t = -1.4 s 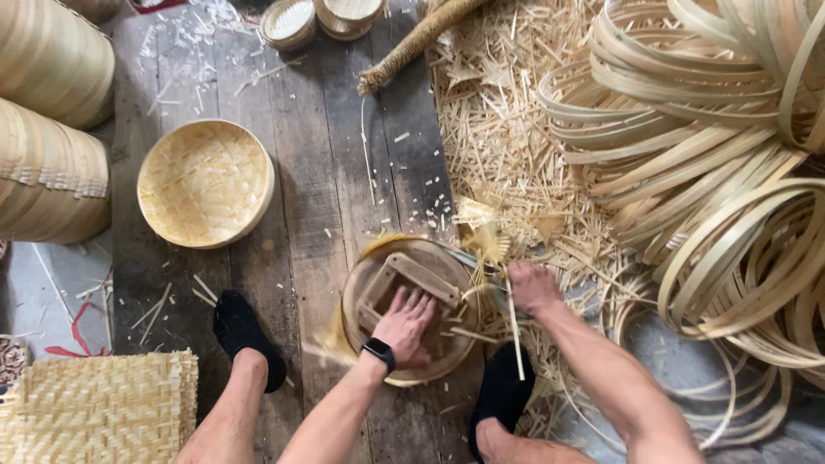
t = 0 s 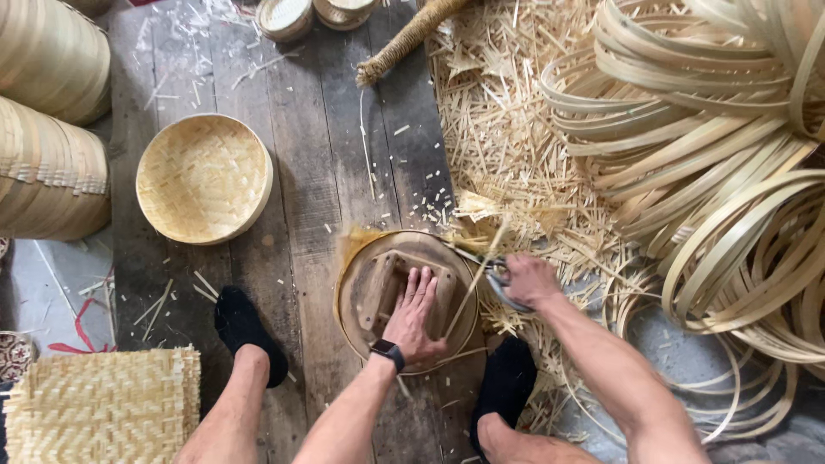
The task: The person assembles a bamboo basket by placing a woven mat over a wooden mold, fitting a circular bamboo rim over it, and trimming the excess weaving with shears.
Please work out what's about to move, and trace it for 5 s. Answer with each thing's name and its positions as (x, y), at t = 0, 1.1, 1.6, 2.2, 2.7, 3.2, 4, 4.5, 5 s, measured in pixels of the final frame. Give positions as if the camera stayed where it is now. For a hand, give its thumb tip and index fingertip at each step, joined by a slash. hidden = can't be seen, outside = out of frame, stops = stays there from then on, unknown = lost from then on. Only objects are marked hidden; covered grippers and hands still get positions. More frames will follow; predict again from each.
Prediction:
large metal shears: (496, 275) (503, 277) (506, 280) (481, 263) (477, 257) (482, 259) (535, 253) stops
left hand: (444, 342)/(432, 274) (457, 323)/(421, 279) (453, 346)/(432, 289) (437, 362)/(436, 301) (416, 364)/(436, 309) (404, 364)/(433, 318) (437, 238)/(432, 234) (412, 234)/(400, 236) (352, 262)/(345, 266)
right hand: (507, 273)/(512, 270) (508, 279)/(520, 277) (509, 279)/(521, 271) (490, 271)/(508, 258) (495, 266)/(503, 258) (493, 269)/(504, 251) (468, 296)/(475, 301) (470, 300)/(480, 296) (536, 246)/(548, 241)

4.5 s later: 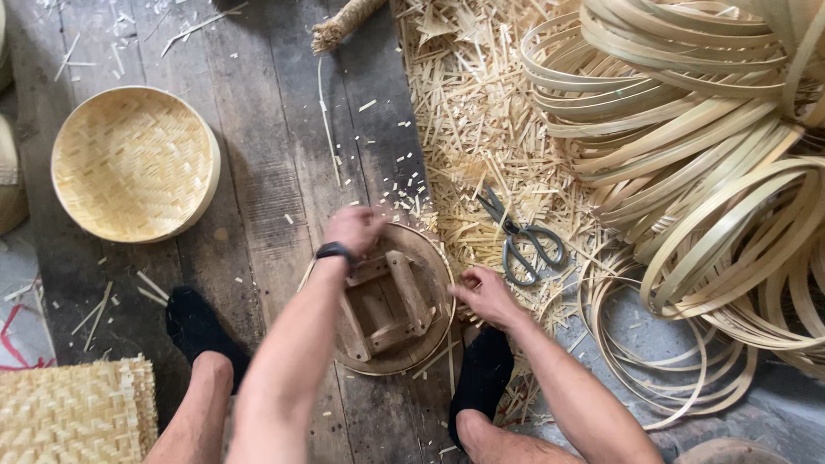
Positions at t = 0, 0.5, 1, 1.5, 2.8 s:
round wooden mold with square handle: (385, 302) (380, 305) (392, 284) (392, 276) (448, 278)
round woven bamboo basket: (382, 300) (380, 305) (393, 285) (392, 279) (351, 278)
left hand: (387, 225)/(374, 226) (323, 256)/(315, 260) (333, 324)/(332, 325) (371, 340)/(361, 340) (246, 259)/(244, 253)
right hand: (451, 292)/(462, 286) (520, 236)/(531, 228) (460, 292)/(464, 282) (457, 298)/(462, 293) (465, 296)/(434, 288)

